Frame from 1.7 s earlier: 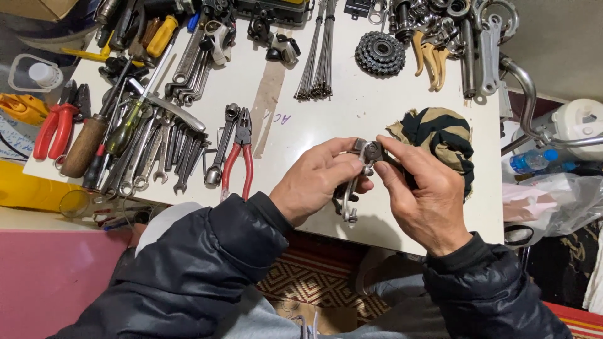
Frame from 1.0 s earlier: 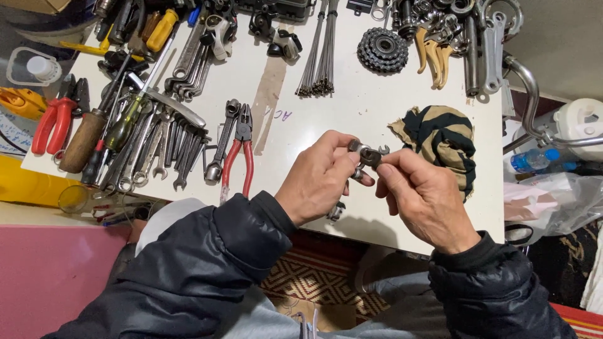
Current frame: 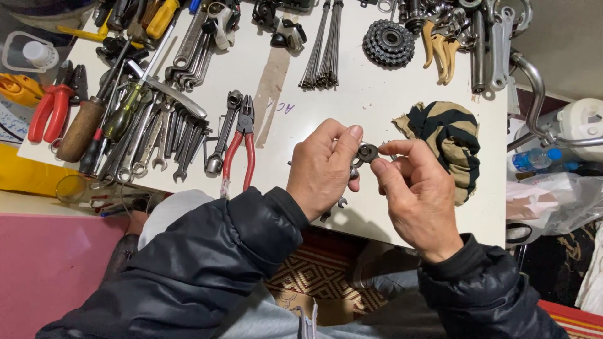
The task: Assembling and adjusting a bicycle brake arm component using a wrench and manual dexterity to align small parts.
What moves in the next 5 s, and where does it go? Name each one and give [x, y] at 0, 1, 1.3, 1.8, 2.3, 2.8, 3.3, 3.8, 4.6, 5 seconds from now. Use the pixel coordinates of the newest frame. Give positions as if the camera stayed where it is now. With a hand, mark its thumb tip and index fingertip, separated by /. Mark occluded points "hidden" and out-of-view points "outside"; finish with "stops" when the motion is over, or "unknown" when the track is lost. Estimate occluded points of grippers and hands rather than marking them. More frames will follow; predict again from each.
silver bicycle brake caliper: [353, 171] [352, 169] [352, 170] [349, 174] [353, 170] [333, 161] [350, 167] [356, 175] [355, 180] [348, 184]
dark open-end wrench: [374, 158] [373, 167] [373, 167] [369, 168] [380, 163] [399, 146] [370, 159] [374, 160] [379, 165] [378, 173]
left hand: [357, 126]/[361, 151] [358, 137]/[353, 156] [358, 134]/[354, 155] [353, 137]/[354, 158] [361, 160]/[369, 150] [339, 130]/[353, 131] [351, 146]/[359, 134] [357, 156]/[367, 139] [361, 161]/[372, 150] [358, 166]/[372, 159]
right hand: [379, 158]/[379, 149] [374, 168]/[371, 166] [376, 167]/[375, 172] [372, 167]/[377, 168] [378, 167]/[370, 148] [403, 156]/[396, 133] [371, 167]/[369, 142] [373, 168]/[369, 141] [376, 175]/[371, 146] [375, 181]/[366, 155]

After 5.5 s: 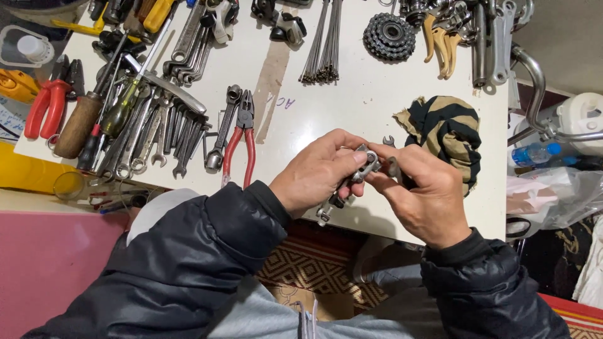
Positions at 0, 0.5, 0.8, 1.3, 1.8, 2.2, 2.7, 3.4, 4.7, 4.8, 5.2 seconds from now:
dark open-end wrench: [399, 174] [389, 191] [396, 180] [379, 158] [374, 165] [378, 181] [381, 167] [392, 175] [392, 171] [394, 169] [386, 164]
left hand: [363, 154]/[370, 155] [362, 147]/[369, 160] [362, 149]/[374, 156] [348, 139]/[354, 137] [348, 139]/[351, 139] [351, 140]/[356, 145] [357, 147]/[362, 157] [359, 152]/[364, 161] [357, 165]/[361, 157] [354, 161]/[356, 152] [349, 157]/[353, 144]
right hand: [370, 171]/[371, 145] [362, 172]/[365, 160] [376, 166]/[372, 151] [384, 162]/[378, 142] [372, 172]/[371, 137] [371, 181]/[372, 145] [378, 179]/[375, 149] [369, 175]/[369, 163] [366, 172]/[372, 164] [371, 175]/[376, 149] [379, 163]/[372, 140]

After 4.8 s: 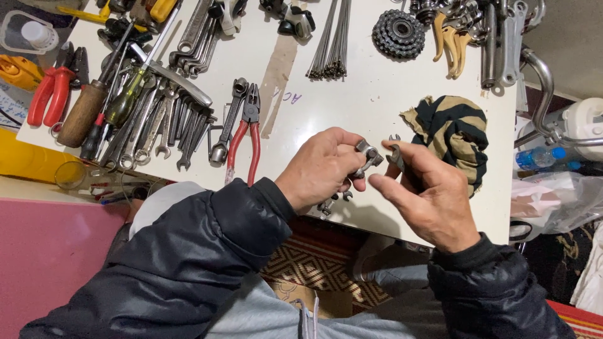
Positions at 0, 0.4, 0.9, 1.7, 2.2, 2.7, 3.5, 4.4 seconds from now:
silver bicycle brake caliper: [360, 169] [359, 169] [360, 174] [355, 173] [356, 171] [352, 165] [354, 173] [349, 188]
dark open-end wrench: [402, 168] [395, 162] [388, 164] [385, 163] [381, 164] [378, 164] [385, 174] [376, 179]
left hand: [362, 158]/[363, 149] [357, 154]/[361, 141] [360, 159]/[364, 145] [362, 134]/[365, 145] [358, 131]/[360, 147] [355, 124]/[359, 140] [356, 141]/[359, 159] [363, 150]/[350, 168]
right hand: [379, 173]/[385, 146] [388, 161]/[381, 137] [381, 165]/[379, 145] [378, 162]/[377, 141] [373, 165]/[375, 145] [372, 169]/[379, 143] [376, 175]/[373, 161] [371, 182]/[382, 187]

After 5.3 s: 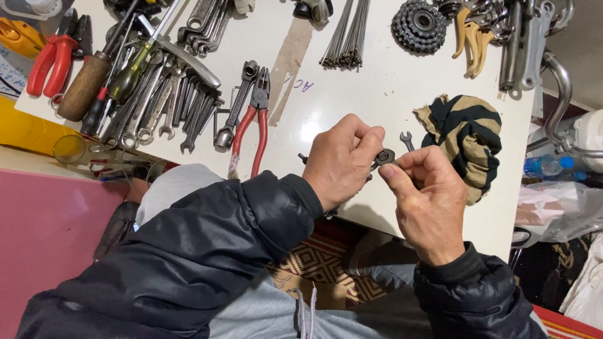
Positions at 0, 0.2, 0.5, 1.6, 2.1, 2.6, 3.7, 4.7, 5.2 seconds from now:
silver bicycle brake caliper: [368, 172] [365, 174] [364, 171] [366, 162] [376, 159] [367, 161] [364, 172] [367, 179] [369, 180]
dark open-end wrench: [390, 163] [389, 162] [390, 162] [419, 163] [426, 157] [399, 156] [382, 165] stops
left hand: [379, 130]/[370, 150] [379, 129]/[366, 150] [371, 134]/[371, 148] [384, 125]/[396, 134] [401, 174]/[394, 121] [385, 170]/[384, 115] [368, 176]/[377, 152] [375, 182]/[382, 156] [374, 181]/[386, 156]
right hand: [386, 165]/[398, 172] [383, 166]/[395, 168] [383, 168]/[386, 146] [392, 162]/[396, 137] [402, 161]/[410, 133] [399, 163]/[398, 136] [384, 167]/[386, 147] [384, 166]/[383, 153] [384, 167]/[383, 152]

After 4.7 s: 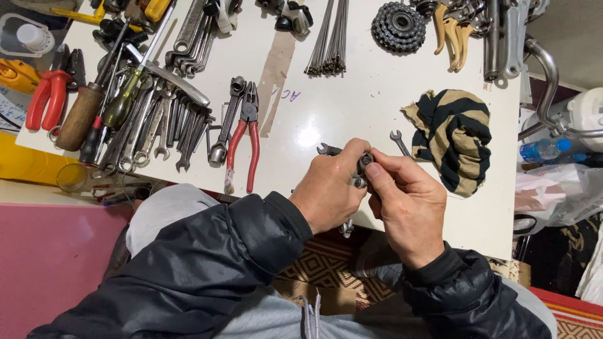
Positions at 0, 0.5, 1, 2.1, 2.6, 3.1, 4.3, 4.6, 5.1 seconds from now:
silver bicycle brake caliper: [357, 181] [359, 182] [360, 183] [358, 185] [351, 188] [345, 196] [345, 180] [344, 176] [347, 181]
dark open-end wrench: [368, 168] [370, 166] [370, 167] [365, 167] [356, 167] [354, 175] [367, 164] stops
left hand: [365, 183]/[369, 157] [364, 182]/[373, 157] [365, 186]/[373, 158] [356, 148]/[366, 164] [343, 137]/[366, 178] [347, 151]/[363, 186] [345, 144]/[362, 166] [339, 134]/[357, 155] [350, 137]/[367, 155]
right hand: [371, 167]/[369, 154] [371, 168]/[369, 153] [372, 168]/[369, 156] [370, 168]/[363, 149] [358, 166]/[347, 148] [358, 178]/[348, 166] [371, 166]/[360, 147] [366, 164]/[359, 143] [368, 162]/[362, 142]

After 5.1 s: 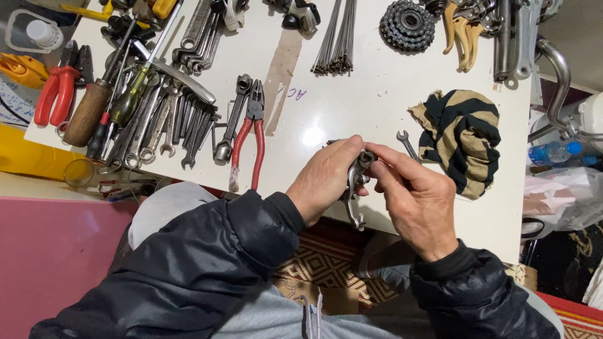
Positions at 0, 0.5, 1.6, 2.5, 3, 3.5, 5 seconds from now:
silver bicycle brake caliper: [354, 181] [358, 189] [351, 199] [353, 188] [351, 182] [348, 177] [371, 175]
dark open-end wrench: [371, 162] [372, 169] [371, 183] [362, 171] [367, 165] [402, 168] [433, 169]
left hand: [359, 136]/[375, 155] [361, 141]/[376, 169] [369, 162]/[373, 196] [352, 145]/[361, 183] [355, 137]/[372, 173] [355, 116]/[376, 153] [393, 195]/[384, 137]
right hand: [376, 162]/[370, 142] [370, 168]/[364, 152] [375, 177]/[363, 165] [366, 170]/[358, 155] [370, 164]/[364, 147] [380, 167]/[383, 145] [395, 158]/[407, 142]

